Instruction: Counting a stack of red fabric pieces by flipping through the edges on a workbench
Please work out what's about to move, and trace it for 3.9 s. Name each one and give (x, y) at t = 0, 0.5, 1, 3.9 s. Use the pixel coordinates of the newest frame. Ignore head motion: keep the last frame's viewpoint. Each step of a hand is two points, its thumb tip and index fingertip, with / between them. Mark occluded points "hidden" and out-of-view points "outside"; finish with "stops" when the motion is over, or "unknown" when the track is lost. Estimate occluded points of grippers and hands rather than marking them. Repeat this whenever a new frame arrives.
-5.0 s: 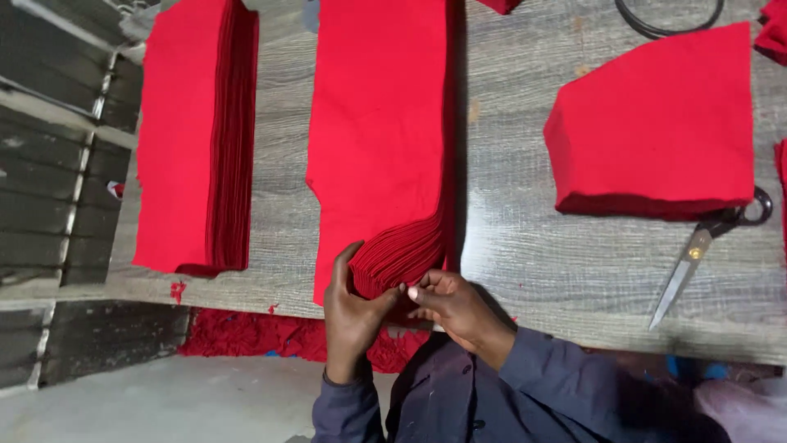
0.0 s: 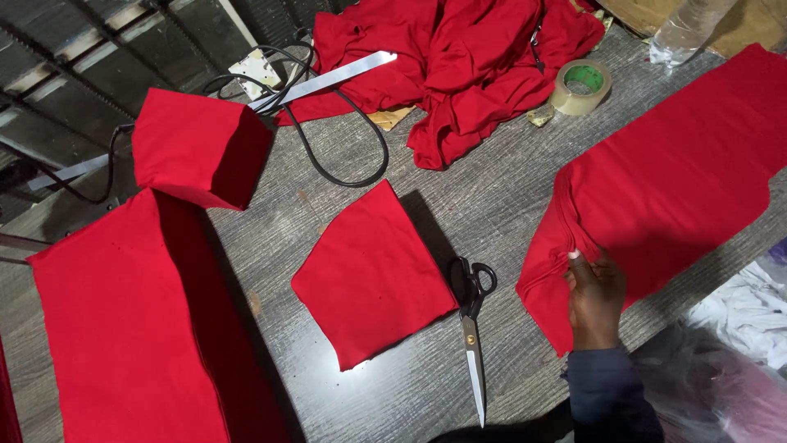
thin pile of red fabric panels: (652, 191) (608, 204) hidden hidden
right hand: (570, 252)/(583, 261) (608, 277)/(613, 288) (424, 373)/(402, 371) outside

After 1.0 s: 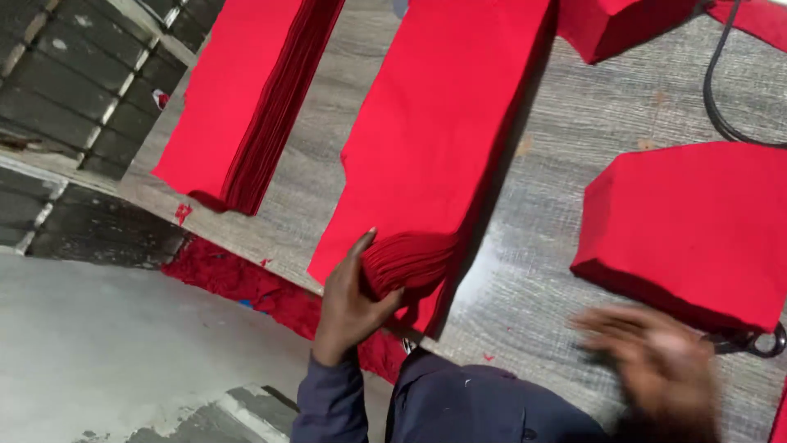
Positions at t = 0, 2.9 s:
thick stack of long red fabric panels: (437, 135) (276, 89)
left hand: (401, 286)/(374, 229) (220, 244)/(224, 239)
right hand: (660, 342)/(614, 318) outside

